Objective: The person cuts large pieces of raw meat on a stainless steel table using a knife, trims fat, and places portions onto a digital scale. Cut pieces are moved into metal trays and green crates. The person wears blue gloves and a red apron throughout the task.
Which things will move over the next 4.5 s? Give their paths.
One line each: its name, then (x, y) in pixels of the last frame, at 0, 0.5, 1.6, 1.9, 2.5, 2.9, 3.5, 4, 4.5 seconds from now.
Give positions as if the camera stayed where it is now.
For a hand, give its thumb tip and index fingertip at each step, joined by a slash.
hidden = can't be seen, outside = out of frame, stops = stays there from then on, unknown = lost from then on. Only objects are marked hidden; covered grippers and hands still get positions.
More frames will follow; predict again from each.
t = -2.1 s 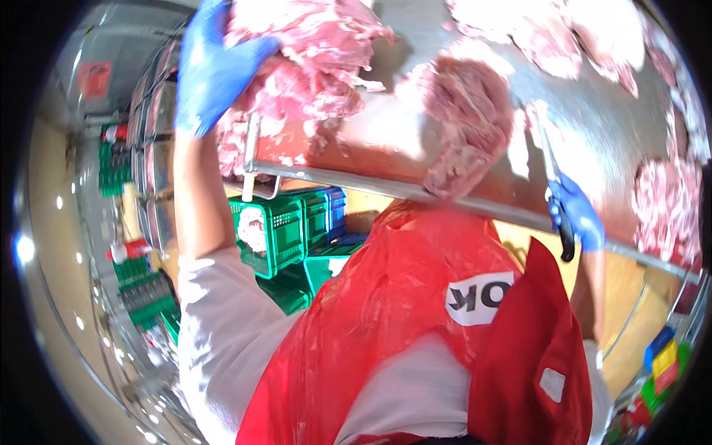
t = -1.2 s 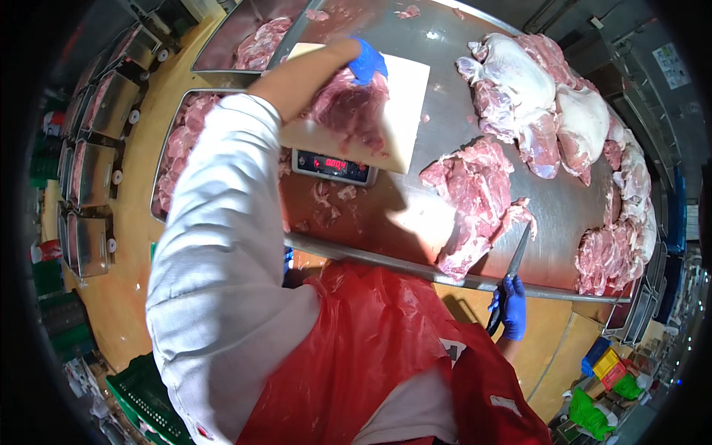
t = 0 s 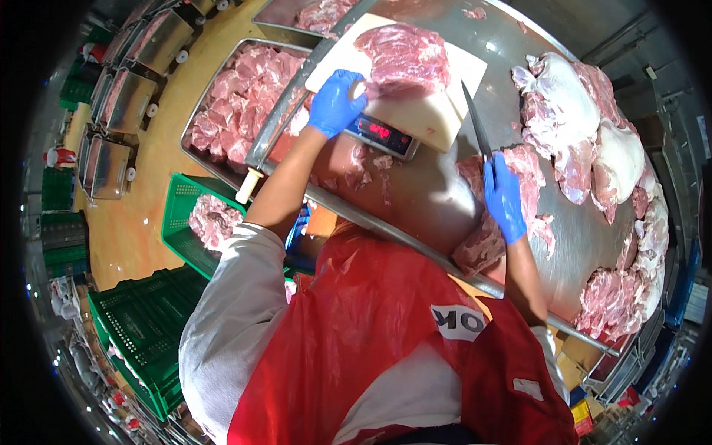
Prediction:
black-handled knife: (485, 150) (407, 88) (464, 133) (412, 104) (482, 156) (490, 167) (402, 56) (430, 156) (375, 59)
rounded slab of raw meat: (403, 61) (402, 59) (408, 70) (405, 62) (403, 60) (402, 59) (417, 59) (401, 68) (403, 62)
small meat trimming: hidden hidden hidden (401, 106) (322, 58) hidden hidden hidden hidden
left hand: (362, 95)/(358, 78) (382, 105)/(378, 88) (351, 85)/(350, 83) (397, 118)/(397, 101) (325, 63)/(313, 55) (370, 48)/(371, 36) (386, 79)/(379, 71) (370, 81)/(362, 76) (375, 72)/(369, 67)
right hand: (489, 165)/(494, 162) (416, 105)/(422, 98) (465, 142)/(468, 133) (426, 116)/(431, 113) (486, 176)/(491, 168) (482, 176)/(483, 181) (400, 77)/(410, 75) (443, 175)/(444, 166) (379, 76)/(387, 75)

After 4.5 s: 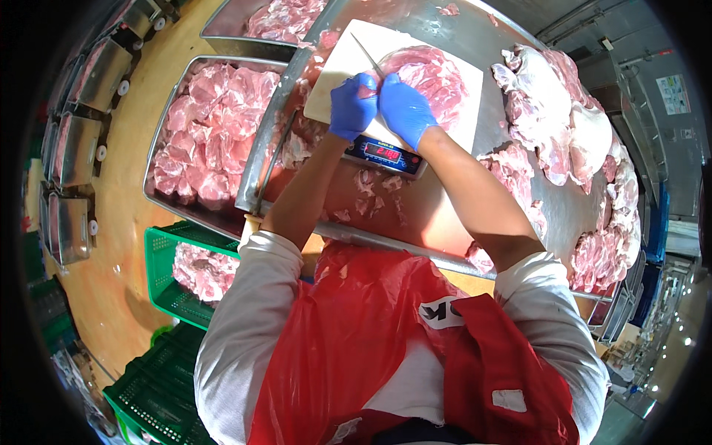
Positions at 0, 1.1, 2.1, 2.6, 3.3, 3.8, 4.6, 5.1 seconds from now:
black-handled knife: (380, 76) (467, 179) (499, 158) (424, 116) (438, 135) (433, 193) (390, 178) (421, 93)
rounded slab of raw meat: (425, 85) (419, 98) (409, 95) (414, 94) (415, 99) (409, 97) (407, 92) (401, 90)
small chunk of raw meat: (367, 87) (351, 148) hidden hidden hidden hidden hidden hidden
left hand: (381, 90)/(375, 85) (341, 154)/(330, 149) (398, 53)/(394, 31) (403, 88)/(397, 69) (411, 91)/(400, 76) (358, 72)/(359, 67) (378, 67)/(362, 65) (382, 82)/(371, 69)
right hand: (388, 95)/(394, 92) (481, 195)/(479, 185) (494, 161)/(487, 162) (423, 115)/(423, 121) (432, 131)/(431, 139) (441, 191)/(442, 189) (386, 181)/(395, 178) (415, 98)/(415, 104)

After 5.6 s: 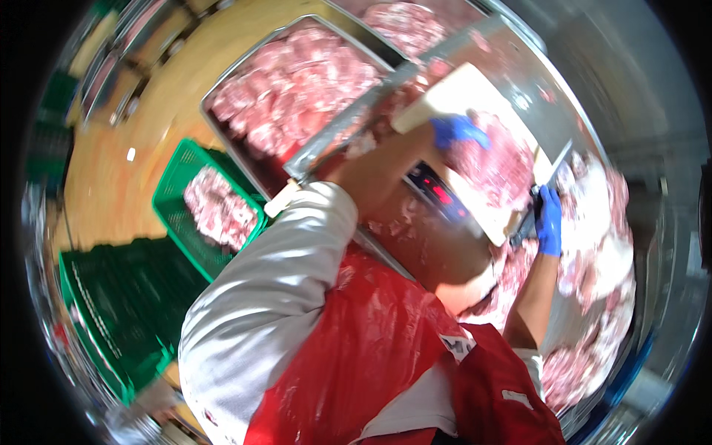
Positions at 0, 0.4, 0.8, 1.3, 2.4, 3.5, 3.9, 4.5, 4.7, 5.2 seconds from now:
black-handled knife: (543, 191) (511, 191) (418, 81) (478, 293) (494, 310) (511, 314) (500, 291) (509, 284) (501, 286) (484, 322)
rounded slab of raw meat: (492, 161) (465, 178) (359, 86) hidden hidden hidden hidden hidden hidden hidden
long slab of raw meat: (506, 284) (506, 284) (506, 284) (506, 284) (504, 278) (513, 270) (525, 273) (529, 278) (531, 281) (527, 285)
fatty meat offcut: hidden hidden hidden hidden hidden hidden (495, 270) (500, 281) (504, 281) (496, 290)
left hand: (467, 147)/(481, 143) (445, 175)/(456, 163) (344, 70)/(352, 65) (359, 202)/(370, 196) (501, 283)/(525, 263) (504, 264)/(503, 249) (484, 284)/(503, 251) (490, 298)/(498, 270) (497, 299)/(501, 276) (486, 291)/(499, 281)
right hand: (541, 183)/(537, 180) (511, 189)/(503, 181) (422, 82)/(412, 75) (481, 279)/(476, 278) (493, 310)/(487, 309) (515, 313)/(512, 307) (496, 302)/(499, 298) (508, 291)/(506, 289) (497, 297)/(499, 293) (484, 336)/(486, 330)

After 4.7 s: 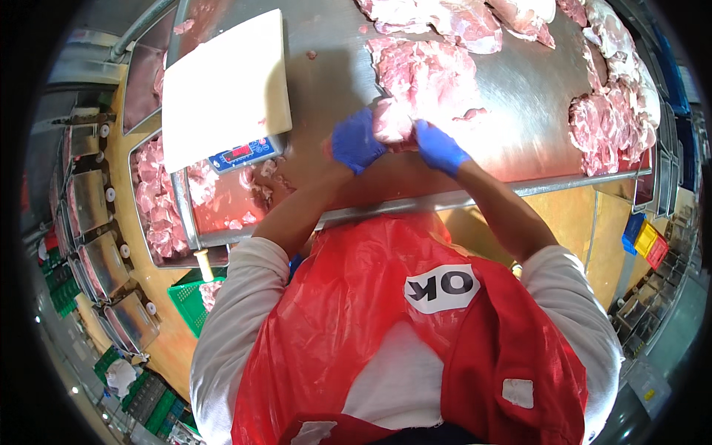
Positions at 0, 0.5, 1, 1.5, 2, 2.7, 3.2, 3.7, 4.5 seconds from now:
black-handled knife: (414, 122) (447, 167) (486, 153) (509, 108) (456, 82) (287, 15) (275, 71) (372, 83) (370, 118)
long slab of raw meat: (423, 87) (424, 94) (424, 94) (426, 98) (417, 97) (241, 51) (230, 89) (220, 94) (219, 96)
fatty meat offcut: (387, 122) (387, 140) (118, 34) hidden hidden hidden hidden hidden hidden
left hand: (401, 144)/(381, 122) (381, 151)/(376, 132) (106, 72)/(73, 77) (392, 128)/(382, 109) (406, 93)/(406, 86) (200, 53)/(214, 37) (186, 82)/(181, 73) (233, 134)/(190, 137) (175, 143)/(164, 135)
right hand: (421, 136)/(422, 129) (462, 179)/(459, 171) (483, 163)/(486, 163) (504, 104)/(498, 107) (456, 87)/(451, 89) (278, 6)/(274, 6) (275, 72)/(272, 75) (370, 74)/(367, 83) (365, 123)/(365, 127)

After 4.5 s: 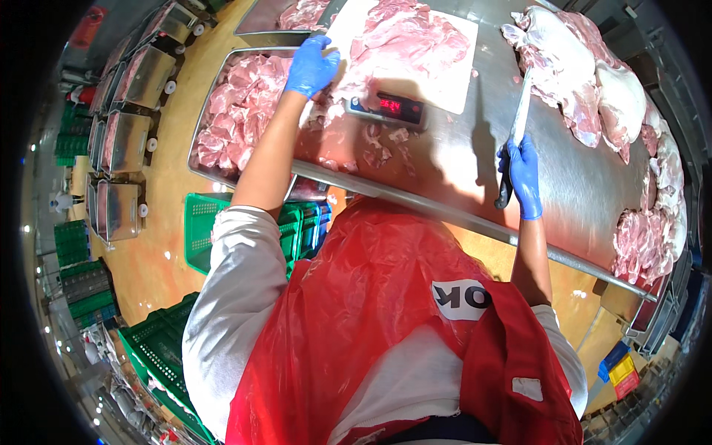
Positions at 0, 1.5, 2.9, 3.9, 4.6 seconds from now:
black-handled knife: (515, 139) (377, 61) (453, 43) (465, 38) (454, 47)
long slab of raw meat: (403, 47) (399, 28) (408, 45) (397, 32) (405, 40)
left hand: (337, 52)/(325, 40) (348, 83)/(344, 80) (391, 32)/(390, 16) (401, 43)/(407, 30) (407, 71)/(409, 19)
right hand: (510, 140)/(508, 144) (389, 68)/(398, 74) (447, 35)/(444, 38) (461, 30)/(456, 30) (449, 40)/(443, 47)

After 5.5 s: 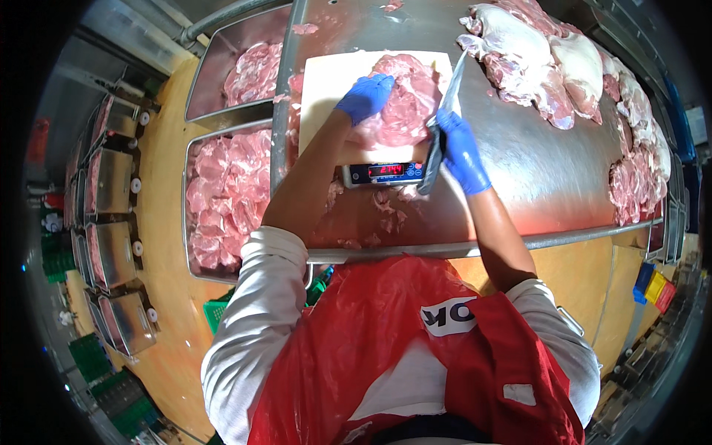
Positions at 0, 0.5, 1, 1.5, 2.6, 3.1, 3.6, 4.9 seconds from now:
black-handled knife: (443, 120) (503, 128) (399, 145) (391, 163) (384, 161) (402, 196) (485, 187) (463, 188)
small meat trimming: hidden hidden (347, 130) (353, 141) (328, 141) (239, 46) hidden hidden
left hand: (383, 87)/(383, 86) (286, 122)/(284, 107) (350, 138)/(342, 120) (353, 142)/(347, 140) (329, 144)/(327, 124) (249, 52)/(241, 36) (399, 104)/(410, 92) (395, 103)/(408, 90)
right hand: (440, 111)/(431, 116) (503, 120)/(500, 125) (406, 160)/(408, 150) (395, 177)/(399, 168) (395, 182)/(398, 172) (409, 210)/(414, 205) (476, 195)/(477, 203) (458, 197)/(459, 204)

